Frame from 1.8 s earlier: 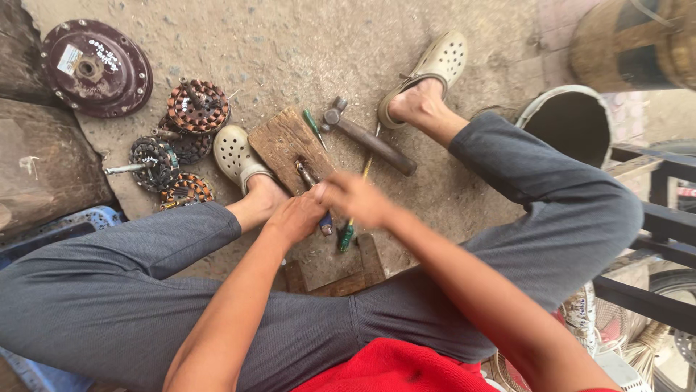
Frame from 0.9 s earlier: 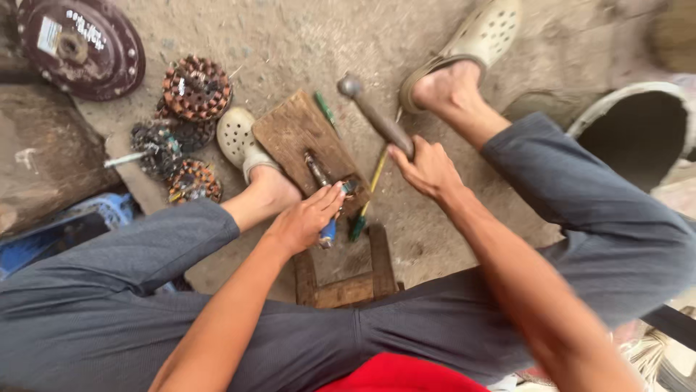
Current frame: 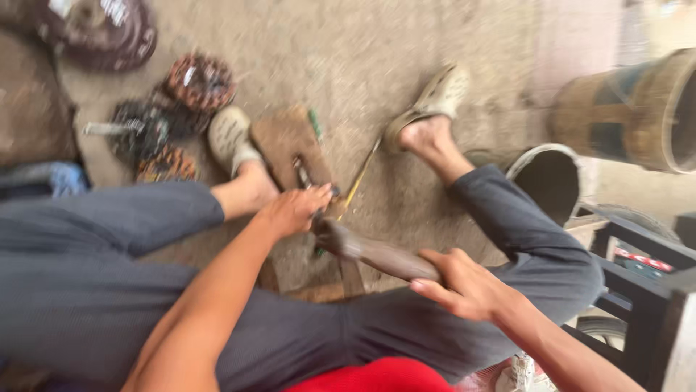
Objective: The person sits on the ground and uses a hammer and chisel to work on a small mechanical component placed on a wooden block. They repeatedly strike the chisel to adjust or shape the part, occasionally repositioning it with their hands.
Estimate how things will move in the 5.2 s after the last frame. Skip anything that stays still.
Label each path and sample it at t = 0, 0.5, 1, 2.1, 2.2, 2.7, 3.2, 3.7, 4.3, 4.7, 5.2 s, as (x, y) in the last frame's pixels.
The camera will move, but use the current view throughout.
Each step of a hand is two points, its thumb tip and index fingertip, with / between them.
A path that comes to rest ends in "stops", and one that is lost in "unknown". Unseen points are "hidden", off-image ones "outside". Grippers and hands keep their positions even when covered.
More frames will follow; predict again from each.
wooden-handled ball-peen hammer: (378, 256) (369, 250) (393, 239) (366, 251) (370, 246) (367, 248) (374, 249) (362, 246) (367, 244) (390, 235) (416, 237)
blue-handled chisel: (319, 225) (322, 218) (325, 211) hidden hidden hidden hidden hidden hidden (309, 219) (312, 211)
left hand: (308, 217)/(329, 196) (314, 224)/(329, 198) (313, 224)/(326, 201) (309, 226)/(322, 206) (311, 226)/(322, 204) (305, 227)/(322, 205) (308, 233)/(322, 209) (312, 221)/(321, 208) (302, 230)/(321, 207) (304, 232)/(322, 209) (317, 221)/(318, 198)
right hand: (409, 281)/(418, 271) (399, 286)/(415, 284) (406, 290)/(412, 284) (393, 282)/(413, 282) (398, 283)/(414, 283) (398, 284)/(411, 274) (390, 294)/(403, 286) (394, 280)/(411, 277) (396, 283)/(408, 280) (419, 281)/(427, 287) (432, 271)/(428, 289)

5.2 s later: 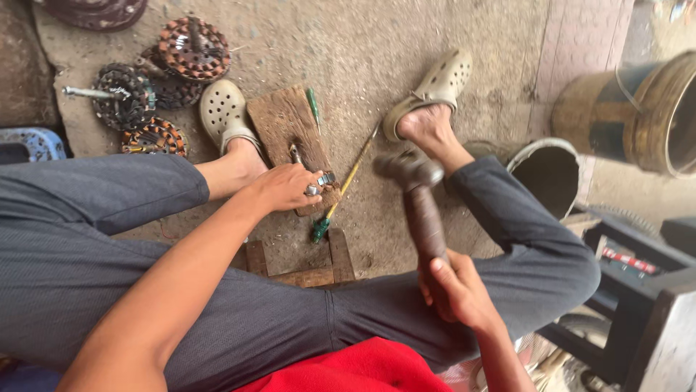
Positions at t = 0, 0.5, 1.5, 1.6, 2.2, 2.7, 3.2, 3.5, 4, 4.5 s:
wooden-handled ball-peen hammer: (422, 223) (446, 211) (439, 186) (438, 184) (435, 182) (388, 209) (365, 227) (389, 204) (421, 177) (415, 172)
blue-handled chisel: (313, 189) (308, 192) (296, 170) (296, 169) (318, 190) (317, 190) (315, 189) (314, 189) (309, 174) (306, 159)
left hand: (317, 200)/(321, 177) (309, 194)/(307, 186) (302, 174)/(301, 167) (304, 175)/(303, 168) (313, 193)/(313, 186) (303, 199)/(298, 191) (305, 196)/(320, 173) (322, 195)/(314, 188) (315, 180)/(313, 171) (326, 165)/(309, 158)
right hand: (434, 260)/(427, 277) (451, 243)/(430, 262) (437, 217)/(428, 238) (437, 215)/(427, 235) (432, 212)/(424, 233) (409, 242)/(412, 214) (390, 253)/(407, 244) (404, 239)/(417, 238) (422, 213)/(428, 228) (419, 208)/(427, 222)

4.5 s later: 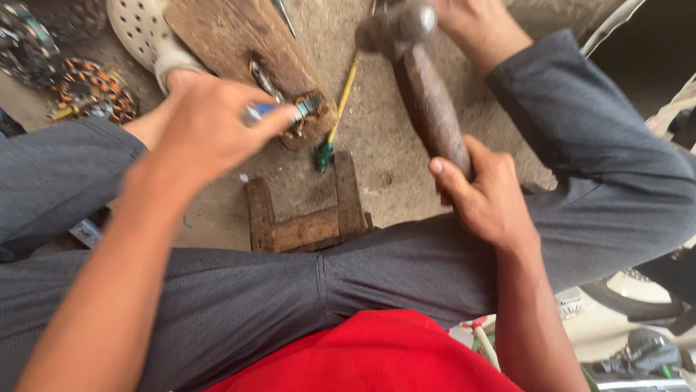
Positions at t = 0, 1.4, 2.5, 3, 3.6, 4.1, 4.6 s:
wooden-handled ball-peen hammer: (430, 100) (412, 122) (409, 120) (381, 149) (391, 155) (386, 169) (374, 182)
blue-handled chisel: (264, 111) (228, 115) (275, 116) hidden hidden (296, 159) (283, 175)
left hand: (293, 117)/(272, 106) (245, 114)/(245, 101) (295, 123)/(293, 109) (298, 131)/(277, 134) (294, 148)/(301, 127) (284, 164)/(304, 147) (282, 165)/(301, 146)
right hand: (435, 159)/(450, 172) (415, 158)/(451, 145) (418, 160)/(451, 149) (418, 188)/(433, 187) (403, 207)/(418, 197) (411, 209)/(426, 184) (410, 214)/(431, 192)

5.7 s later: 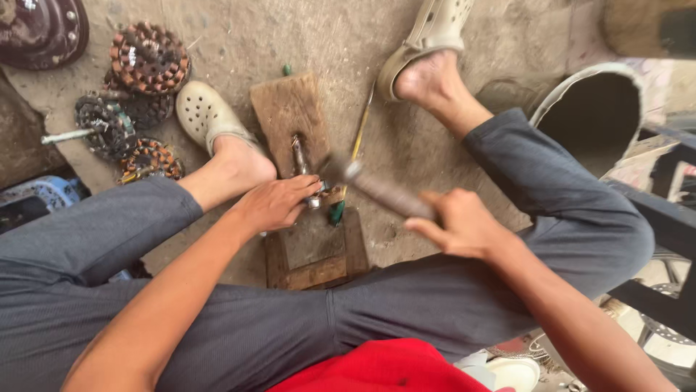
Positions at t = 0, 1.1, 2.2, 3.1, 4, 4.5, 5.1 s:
wooden-handled ball-peen hammer: (387, 194) (411, 154) (406, 173) stops
blue-handled chisel: (313, 199) (266, 175) (288, 187) (293, 206) hidden hidden hidden
copper-wound fan stator with shaft: (309, 186) (309, 186) (309, 186) (309, 186) (314, 146) (311, 152) (311, 152)
wooden block with a hole: (294, 135) (294, 135) (294, 135) (294, 135) (317, 140) (310, 123) (310, 123)
left hand: (305, 210)/(315, 190) (289, 172)/(283, 165) (296, 185)/(293, 182) (294, 202)/(291, 200) (289, 150)/(294, 147) (293, 175)/(282, 175) (305, 169)/(298, 174)
right hand: (406, 229)/(422, 219) (424, 191)/(449, 189) (419, 201)/(447, 183) (418, 197)/(453, 185) stops

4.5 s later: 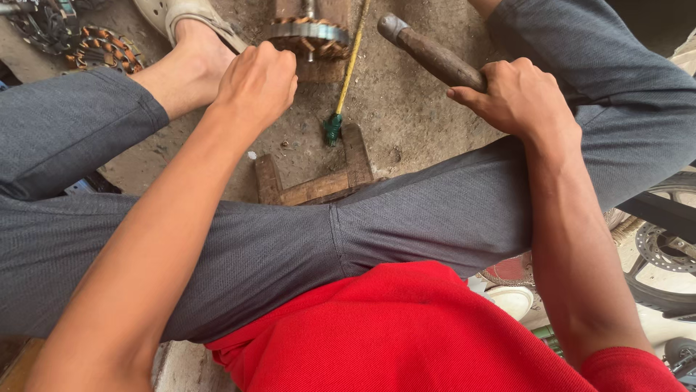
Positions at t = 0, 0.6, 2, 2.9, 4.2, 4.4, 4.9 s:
wooden-handled ball-peen hammer: (438, 60) (433, 64) (398, 117) (414, 102) (418, 54) (413, 50) (399, 68)
blue-handled chisel: hidden hidden (310, 61) hidden (243, 23) (257, 28) (400, 118)
left hand: (291, 74)/(278, 74) (306, 63)/(297, 71) (298, 62)/(315, 13) (319, 70)/(326, 28) (264, 24)/(257, 58) (277, 42)/(266, 66) (350, 121)/(337, 103)
right hand: (449, 93)/(482, 88) (446, 97)/(480, 89) (424, 142)/(451, 111) (433, 154)/(452, 131) (431, 97)/(452, 88) (428, 99)/(435, 78) (413, 125)/(411, 119)

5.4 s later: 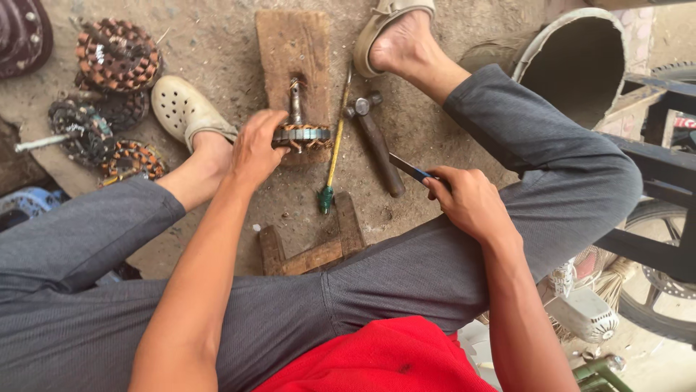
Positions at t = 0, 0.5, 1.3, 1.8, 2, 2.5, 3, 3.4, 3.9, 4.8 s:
blue-handled chisel: (420, 175) (418, 176) (339, 162) (318, 170) (326, 176) (343, 173) (384, 170) (373, 186) hidden hidden
wooden block with a hole: (295, 79) (289, 92) (276, 89) stops
left hand: (285, 152)/(284, 118) (287, 153)/(290, 135) (296, 146)/(290, 128) (290, 152)/(285, 136) (291, 154)/(286, 138) (289, 150)/(288, 141) (292, 147)/(290, 138) (295, 146)/(294, 131) (290, 153)/(288, 129) (286, 157)/(284, 133)
right hand: (428, 181)/(426, 176) (426, 179)/(424, 177) (346, 168)/(347, 169) (316, 178)/(315, 191) (326, 184)/(324, 194) (350, 182)/(356, 190) (390, 180)/(396, 190) (373, 191)/(381, 189) (356, 55)/(368, 48) (358, 46)/(368, 39)

